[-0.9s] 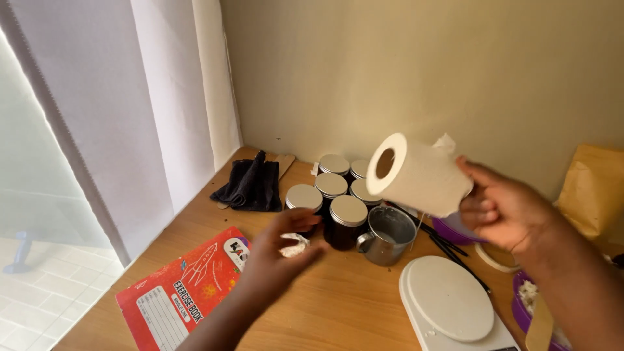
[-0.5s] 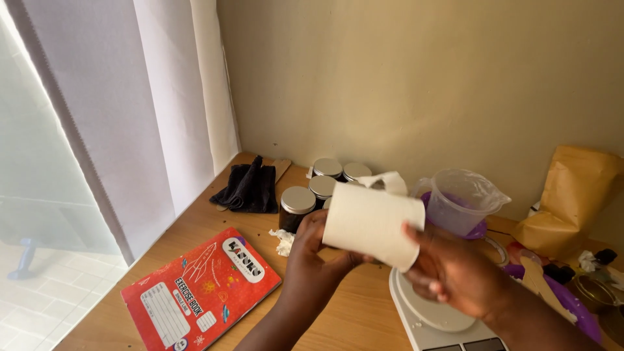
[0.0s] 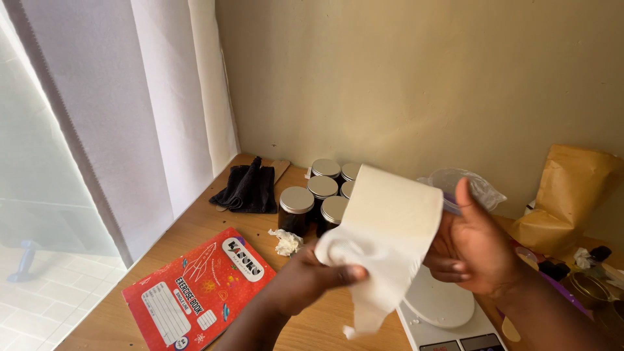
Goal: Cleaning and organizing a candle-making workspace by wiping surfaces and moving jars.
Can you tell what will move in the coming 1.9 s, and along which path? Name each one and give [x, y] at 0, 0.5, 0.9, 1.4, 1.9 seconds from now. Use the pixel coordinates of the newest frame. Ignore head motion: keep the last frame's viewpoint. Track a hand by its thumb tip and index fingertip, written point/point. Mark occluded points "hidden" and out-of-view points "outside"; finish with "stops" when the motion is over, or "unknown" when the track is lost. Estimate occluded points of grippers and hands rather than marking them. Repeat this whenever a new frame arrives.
white toilet paper roll: [394, 207] [388, 198] [442, 137] [379, 186] [381, 189]
white sheet of toilet paper: [366, 278] [362, 278] [341, 256] [323, 251] [341, 299]
left hand: [363, 263]/[370, 253] [345, 250]/[362, 251] [339, 254]/[340, 268] [323, 239]/[328, 261] [306, 237]/[363, 277]
right hand: [459, 185]/[400, 212] [428, 194]/[406, 206] [439, 146]/[450, 138] [382, 182]/[389, 174] [328, 278]/[339, 270]

